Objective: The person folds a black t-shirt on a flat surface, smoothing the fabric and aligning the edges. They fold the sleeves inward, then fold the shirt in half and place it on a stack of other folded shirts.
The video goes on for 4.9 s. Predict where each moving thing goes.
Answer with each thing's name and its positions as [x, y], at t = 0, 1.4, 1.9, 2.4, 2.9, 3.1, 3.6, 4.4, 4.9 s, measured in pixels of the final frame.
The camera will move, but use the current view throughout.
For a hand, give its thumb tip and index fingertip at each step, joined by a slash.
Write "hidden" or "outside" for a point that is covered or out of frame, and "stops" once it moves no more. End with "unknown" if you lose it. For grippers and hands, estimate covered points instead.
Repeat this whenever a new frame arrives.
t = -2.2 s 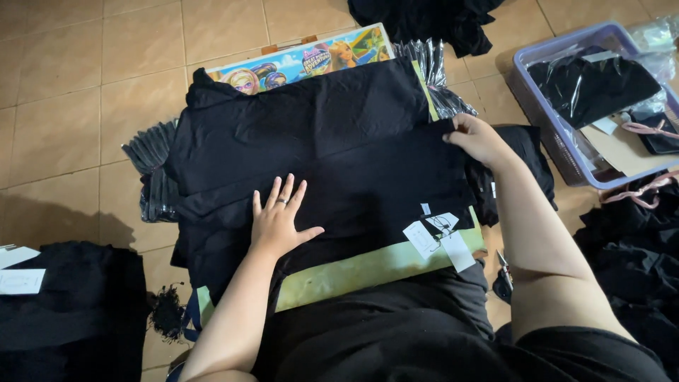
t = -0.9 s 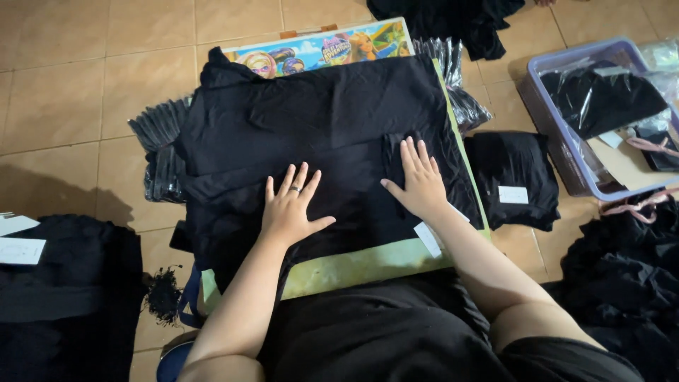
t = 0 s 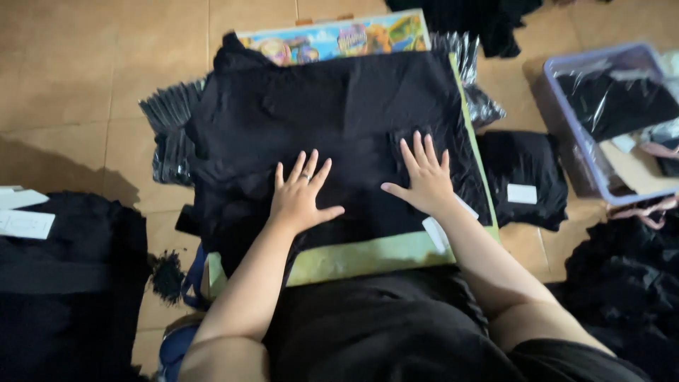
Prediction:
black t-shirt with white tag: [329, 193] [334, 189] [334, 189] [334, 189] [332, 190] [341, 193] [316, 199] [323, 191] [310, 197]
left hand: [341, 211]/[330, 161] [395, 168]/[396, 166] [259, 153]/[268, 148] [278, 180]/[242, 149] [445, 172]/[409, 145] [441, 174]/[403, 156] [392, 175]/[393, 167] [305, 196]/[305, 175] [252, 212]/[255, 184]
right hand: [382, 187]/[403, 141] [505, 280]/[523, 282] [514, 269]/[536, 271] [474, 165]/[467, 161] [431, 170]/[447, 165] [418, 165]/[425, 163] [406, 195]/[391, 191] [473, 204]/[451, 203] [380, 210]/[359, 211]

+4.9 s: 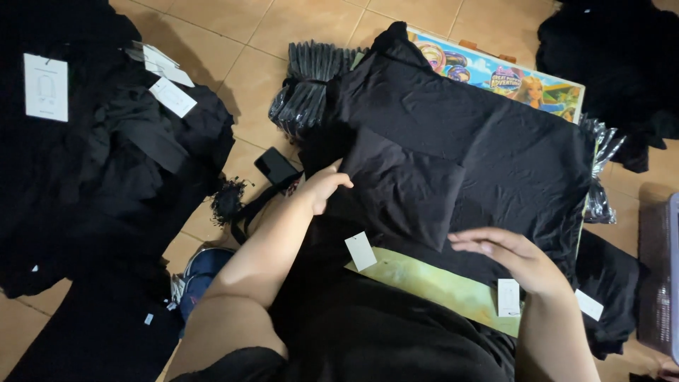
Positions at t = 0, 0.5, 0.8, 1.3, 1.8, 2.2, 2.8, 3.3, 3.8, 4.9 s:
black t-shirt with white tag: [387, 196] [384, 194] [388, 189] [385, 193] [386, 197] [388, 199] [452, 164] [425, 202] [417, 197] [424, 198]
left hand: [349, 184]/[359, 161] [388, 181]/[401, 148] [378, 170]/[373, 138] [375, 172]/[372, 134] [365, 165]/[367, 136] [354, 169]/[356, 143] [380, 167]/[401, 174] [373, 198]/[398, 201] [411, 196]/[398, 154] [405, 192]/[399, 154]
right hand: [483, 244]/[458, 235] [397, 181]/[402, 149] [420, 181]/[439, 154] [412, 246]/[430, 204] [436, 192]/[444, 167] [439, 201]/[436, 181] [536, 203]/[504, 200] [504, 210]/[479, 197] [439, 194]/[456, 164] [429, 148]/[432, 141]

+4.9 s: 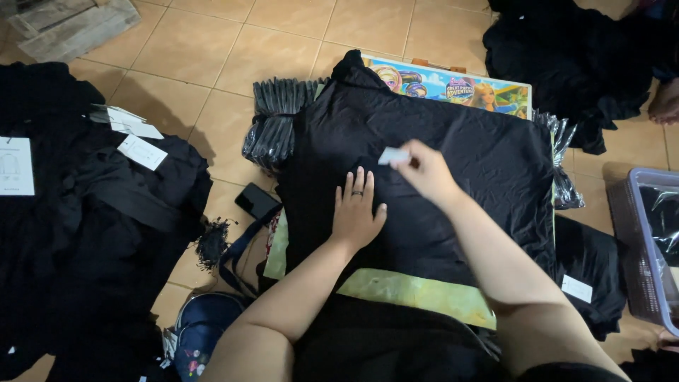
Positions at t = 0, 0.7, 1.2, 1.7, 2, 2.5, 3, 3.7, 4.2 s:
left hand: [382, 208]/[371, 173] [349, 193]/[344, 170] [363, 191]/[339, 171] [391, 202]/[378, 160] [386, 197]/[355, 151] [367, 196]/[351, 193] [379, 205]/[352, 188] [372, 188]/[374, 171] [365, 197]/[372, 179]
right hand: [397, 164]/[398, 157] [370, 207]/[368, 183] [383, 251]/[379, 232] [414, 182]/[422, 157] [458, 179]/[487, 161] [379, 202]/[371, 183] [369, 272]/[375, 209] [391, 222]/[382, 205] [378, 214]/[376, 201]

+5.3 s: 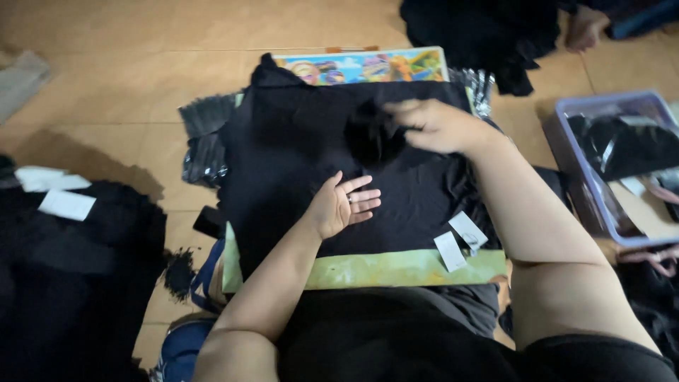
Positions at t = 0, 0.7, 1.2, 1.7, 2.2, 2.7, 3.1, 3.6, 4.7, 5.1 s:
black t-shirt with white tag: [377, 136] [356, 225] [389, 213] [583, 120] [539, 195] stops
black t-shirt with white tag: [350, 175] [350, 175] [350, 175] [350, 175] [350, 175] [350, 175] [350, 175] [350, 175] [360, 164] [359, 161]
left hand: [341, 173]/[371, 180] [330, 207]/[334, 205] [338, 194]/[366, 199] [301, 174]/[325, 170] [312, 167]/[334, 165] [308, 169]/[331, 167] [315, 192]/[322, 172] [299, 216]/[286, 187] [247, 235]/[237, 240] [243, 232]/[237, 241]
right hand: [404, 135]/[393, 129] [353, 262]/[354, 222] [380, 216]/[384, 204] [613, 114]/[650, 129] [543, 245]/[529, 216] [507, 252]/[526, 222] [513, 233]/[523, 214] [442, 206]/[448, 176] [474, 285]/[478, 285] [551, 276]/[546, 277]

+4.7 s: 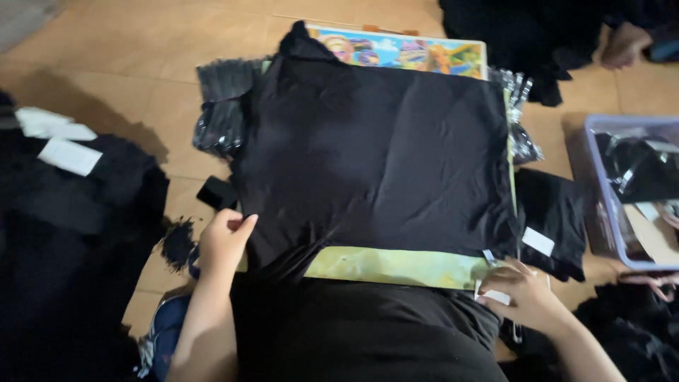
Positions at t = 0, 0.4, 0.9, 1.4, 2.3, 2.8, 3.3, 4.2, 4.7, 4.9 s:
left hand: [253, 219]/[243, 223] [251, 216]/[243, 225] [253, 215]/[254, 220] [252, 231]/[257, 236] [276, 278]/[250, 282] [259, 303]/[257, 282] [221, 154]/[225, 164] [266, 149]/[259, 155] [260, 147]/[248, 154] [257, 148]/[249, 149]
right hand: [480, 298]/[483, 298] [548, 294]/[542, 295] [521, 309]/[533, 315] [407, 259]/[405, 232] [422, 228]/[414, 211] [523, 252]/[505, 236] [538, 176]/[546, 189] [503, 170]/[511, 153] [495, 175]/[498, 163] [504, 166]/[502, 157]

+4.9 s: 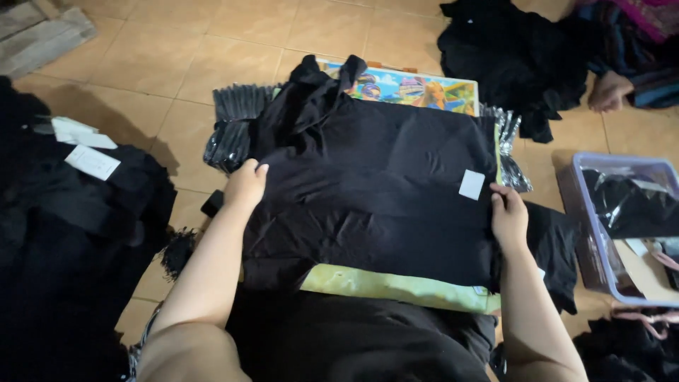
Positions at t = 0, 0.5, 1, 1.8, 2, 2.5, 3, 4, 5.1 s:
black t-shirt with white tag: [373, 180] [378, 207] [374, 209] [373, 207] [372, 206] [371, 211] [371, 211] [372, 209] [364, 212]
left hand: [266, 165]/[258, 166] [260, 216]/[249, 215] [269, 210]/[264, 182] [288, 216]/[275, 185] [289, 216]/[274, 184] [285, 217]/[273, 186] [276, 201]/[261, 170] [271, 203]/[263, 202] [259, 212]/[260, 209]
right hand: [497, 195]/[495, 186] [504, 241]/[499, 223] [500, 242]/[504, 215] [544, 275]/[534, 270] [519, 333]/[509, 322] [468, 257]/[470, 230] [400, 186]/[396, 177] [404, 127]/[413, 113] [482, 232]/[488, 226]

